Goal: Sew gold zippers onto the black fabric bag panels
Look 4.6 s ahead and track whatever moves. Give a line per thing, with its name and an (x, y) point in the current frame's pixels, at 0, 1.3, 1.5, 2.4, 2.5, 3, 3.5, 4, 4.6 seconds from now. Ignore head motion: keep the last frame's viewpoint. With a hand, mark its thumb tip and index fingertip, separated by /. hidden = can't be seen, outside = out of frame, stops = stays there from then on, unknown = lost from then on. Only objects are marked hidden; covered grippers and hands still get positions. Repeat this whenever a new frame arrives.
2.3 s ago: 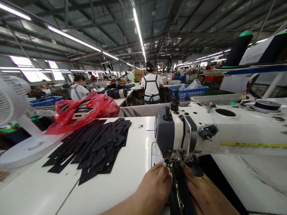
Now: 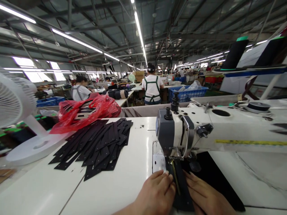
black fabric panel with gold zipper: (188, 176) (182, 167) (182, 166) (180, 165) stops
left hand: (175, 186)/(178, 186) (173, 170)/(173, 175) (172, 168)/(171, 175) (173, 169)/(172, 171) (173, 169)/(172, 172) (172, 169)/(172, 170) (171, 170)/(172, 170) (173, 169)/(172, 169) (171, 167)/(171, 170)
right hand: (192, 197)/(174, 182) (186, 175)/(172, 169) (185, 173)/(173, 169) (185, 167)/(175, 166) (185, 167)/(175, 165) (186, 166)/(177, 167) (186, 165)/(178, 167) (185, 164)/(177, 166) (186, 162)/(178, 165)

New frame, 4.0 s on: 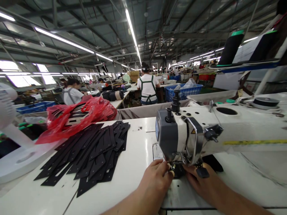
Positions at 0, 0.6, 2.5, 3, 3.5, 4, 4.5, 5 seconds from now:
black fabric panel with gold zipper: (182, 168) (182, 168) (214, 190) (213, 192) (212, 202) (216, 190) (215, 190) (213, 188)
left hand: (176, 174)/(175, 174) (174, 172)/(174, 174) outside outside/(230, 214) (173, 181)/(176, 175) (175, 178)/(176, 177) (175, 176)/(175, 174) (172, 174)/(174, 173)

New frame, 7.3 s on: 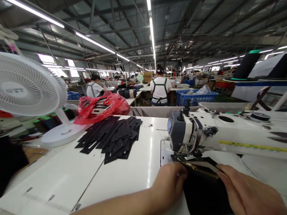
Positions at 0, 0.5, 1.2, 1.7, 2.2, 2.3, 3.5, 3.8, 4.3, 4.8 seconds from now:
black fabric panel with gold zipper: (204, 188) (208, 186) (202, 183) (203, 187) (203, 185) (196, 182) (199, 190) (204, 192) (205, 196) (203, 191)
left hand: (184, 176)/(190, 175) (175, 164)/(177, 164) (173, 173)/(173, 173) (174, 174)/(173, 173) (174, 172)/(174, 170) (174, 169)/(177, 165) (175, 171)/(179, 170) (178, 185)/(184, 177) (181, 188)/(186, 181) (182, 178)/(184, 176)

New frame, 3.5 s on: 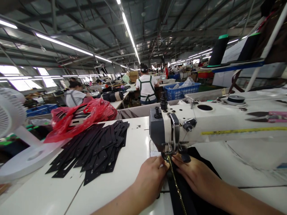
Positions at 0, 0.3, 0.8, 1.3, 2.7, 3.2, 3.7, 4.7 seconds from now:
black fabric panel with gold zipper: (191, 188) (195, 189) (198, 193) (194, 188) (205, 190) (203, 196) (195, 181) (181, 177)
left hand: (166, 172)/(170, 170) (169, 189)/(175, 177) (172, 192)/(177, 182) (172, 180)/(174, 177) (179, 201)/(171, 194) outside/(183, 199) (181, 211)/(177, 186) (170, 183)/(172, 176)
right hand: (179, 168)/(167, 161) (185, 189)/(175, 172) (188, 196)/(177, 177) (180, 181)/(171, 175) (183, 178)/(194, 194) outside (191, 210)/(180, 191) (180, 172)/(172, 158)

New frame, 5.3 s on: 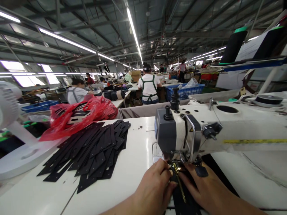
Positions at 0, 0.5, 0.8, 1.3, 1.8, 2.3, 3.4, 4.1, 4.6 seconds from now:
black fabric panel with gold zipper: (191, 186) (195, 184) (195, 185) (201, 183) (202, 181) (200, 177) (191, 170) (188, 164) (187, 163)
left hand: (171, 183)/(175, 181) (179, 185)/(181, 182) (175, 187)/(180, 184) outside/(181, 197) (177, 194)/(179, 196) (181, 190)/(179, 190) (175, 179)/(176, 178) (171, 174)/(173, 174) (171, 173)/(172, 174)
right hand: (185, 169)/(178, 162) (182, 167)/(182, 164) (184, 160)/(183, 167) (201, 211)/(182, 194) (199, 203)/(180, 192) (198, 198)/(179, 187) (190, 178)/(176, 172) (186, 171)/(175, 169) (185, 170)/(175, 169)

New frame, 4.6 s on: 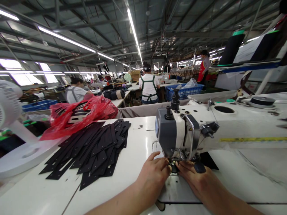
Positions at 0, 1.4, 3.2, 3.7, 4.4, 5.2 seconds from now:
black fabric panel with gold zipper: (186, 161) (217, 187) (210, 190) (214, 188) (217, 186) (213, 181)
left hand: (170, 171)/(172, 171) (187, 193)/(194, 190) (174, 181)/(177, 176) (172, 179)/(175, 173) (174, 177)/(177, 172) (174, 175)/(175, 171)

